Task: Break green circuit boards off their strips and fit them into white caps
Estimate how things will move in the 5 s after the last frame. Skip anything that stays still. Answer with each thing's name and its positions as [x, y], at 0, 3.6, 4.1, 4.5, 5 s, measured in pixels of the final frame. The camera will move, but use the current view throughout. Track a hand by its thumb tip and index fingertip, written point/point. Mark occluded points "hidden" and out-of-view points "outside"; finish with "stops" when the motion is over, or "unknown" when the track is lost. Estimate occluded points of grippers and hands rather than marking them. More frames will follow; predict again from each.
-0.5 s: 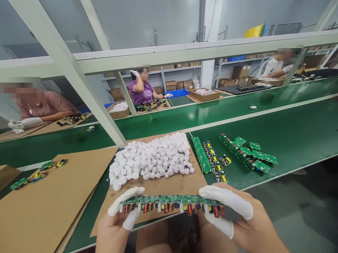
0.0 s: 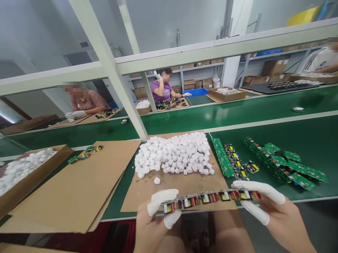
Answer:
green circuit board strip: [210, 199] hidden hidden [249, 175] [231, 186]

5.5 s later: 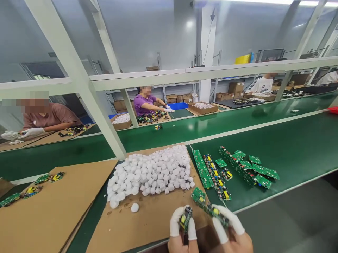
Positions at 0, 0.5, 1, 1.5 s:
green circuit board strip: [212, 210] [210, 217] [218, 212] [232, 183]
small green circuit board: [185, 218] [172, 209] stops
small green circuit board: hidden hidden [203, 223] [155, 209]
left hand: [184, 218]/[179, 209] [193, 223]/[188, 202] [198, 228]/[195, 218] [154, 210]/[149, 196]
right hand: [214, 218]/[216, 208] [214, 220]/[212, 207] [214, 215]/[217, 206] [230, 183]/[231, 170]

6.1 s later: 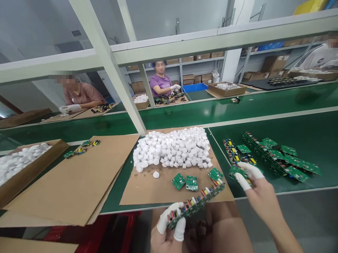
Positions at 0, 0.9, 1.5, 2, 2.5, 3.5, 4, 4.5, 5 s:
green circuit board strip: [196, 204] [213, 193] [219, 199] [224, 194] [213, 201] hidden hidden hidden hidden
short green circuit board section: hidden [182, 206] [208, 223] [154, 185] [154, 185] [154, 187] [155, 192] [167, 202] [176, 204]
left hand: [182, 217]/[177, 208] [182, 213]/[176, 207] [198, 223]/[197, 210] [155, 184]/[129, 178] [206, 203]/[205, 193] [151, 183]/[143, 173] [146, 190]/[145, 186] [155, 198]/[153, 193] [180, 206]/[175, 199]
right hand: [236, 173]/[235, 165] [221, 201]/[217, 190] [226, 197]/[223, 187] [229, 194]/[226, 184] [220, 205]/[216, 194] [229, 211]/[224, 195] unknown

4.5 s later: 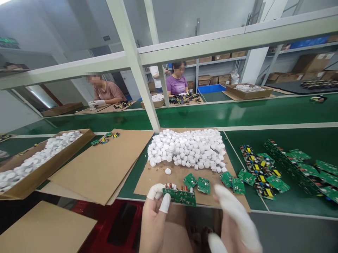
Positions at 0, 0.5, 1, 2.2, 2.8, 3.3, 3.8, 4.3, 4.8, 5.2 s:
circuit board strip with yellow components: [256, 171] [256, 171] [248, 150] [265, 141] [222, 189] [215, 202] [218, 208] [221, 216] [209, 199] [201, 200]
short green circuit board section: [179, 197] [187, 201] [165, 183] [170, 178] stops
left hand: [168, 191]/[165, 186] [190, 204]/[186, 197] [162, 181]/[159, 173] [185, 197]/[181, 183] [193, 204]/[191, 192] [184, 202]/[175, 194] [177, 216]/[174, 184] [178, 206]/[173, 185] [174, 202]/[170, 182] [169, 203]/[156, 179]
right hand: [202, 215]/[209, 187] [204, 205]/[200, 195] [242, 159]/[240, 149] [276, 125]/[290, 104] [277, 189]/[272, 168] [262, 204]/[255, 189] [277, 221]/[267, 204] [281, 233]/[275, 217] [283, 205]/[263, 179] [238, 201]/[233, 185]

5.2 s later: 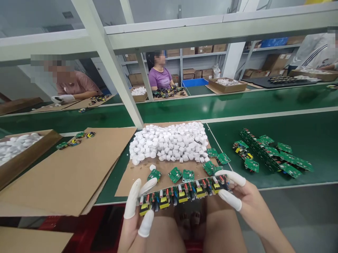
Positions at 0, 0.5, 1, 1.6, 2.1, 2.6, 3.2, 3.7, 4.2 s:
circuit board strip with yellow components: [184, 194] [188, 199] [205, 191] [203, 213] [204, 232] [190, 196] [178, 186] [195, 184] [188, 201]
left hand: [150, 204]/[136, 181] [147, 205]/[135, 183] [169, 209]/[170, 191] [167, 218]/[167, 204] [173, 223]/[178, 213] [165, 202]/[164, 192] [157, 203]/[155, 194] [192, 213]/[188, 196] [162, 203]/[157, 185]
right hand: [218, 188]/[213, 174] [227, 204]/[229, 191] [231, 191]/[234, 178] [246, 208]/[234, 194] [250, 222]/[236, 210] [226, 163]/[224, 148] [212, 197]/[218, 177] [200, 210]/[196, 186] [211, 203]/[202, 190]

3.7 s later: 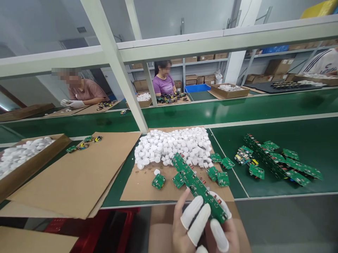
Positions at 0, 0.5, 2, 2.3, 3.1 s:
circuit board strip with yellow components: [200, 188] [192, 206] [209, 194] [248, 177] [273, 189]
small green circuit board: hidden hidden [178, 199] [204, 186] hidden
left hand: [197, 218]/[193, 201] [167, 207]/[162, 188] [181, 199]/[178, 192] [206, 187]/[201, 170] [238, 146]/[234, 141]
right hand: [205, 215]/[201, 191] [216, 208]/[207, 195] [215, 202]/[214, 190] [253, 181]/[258, 175] [284, 194]/[287, 187]

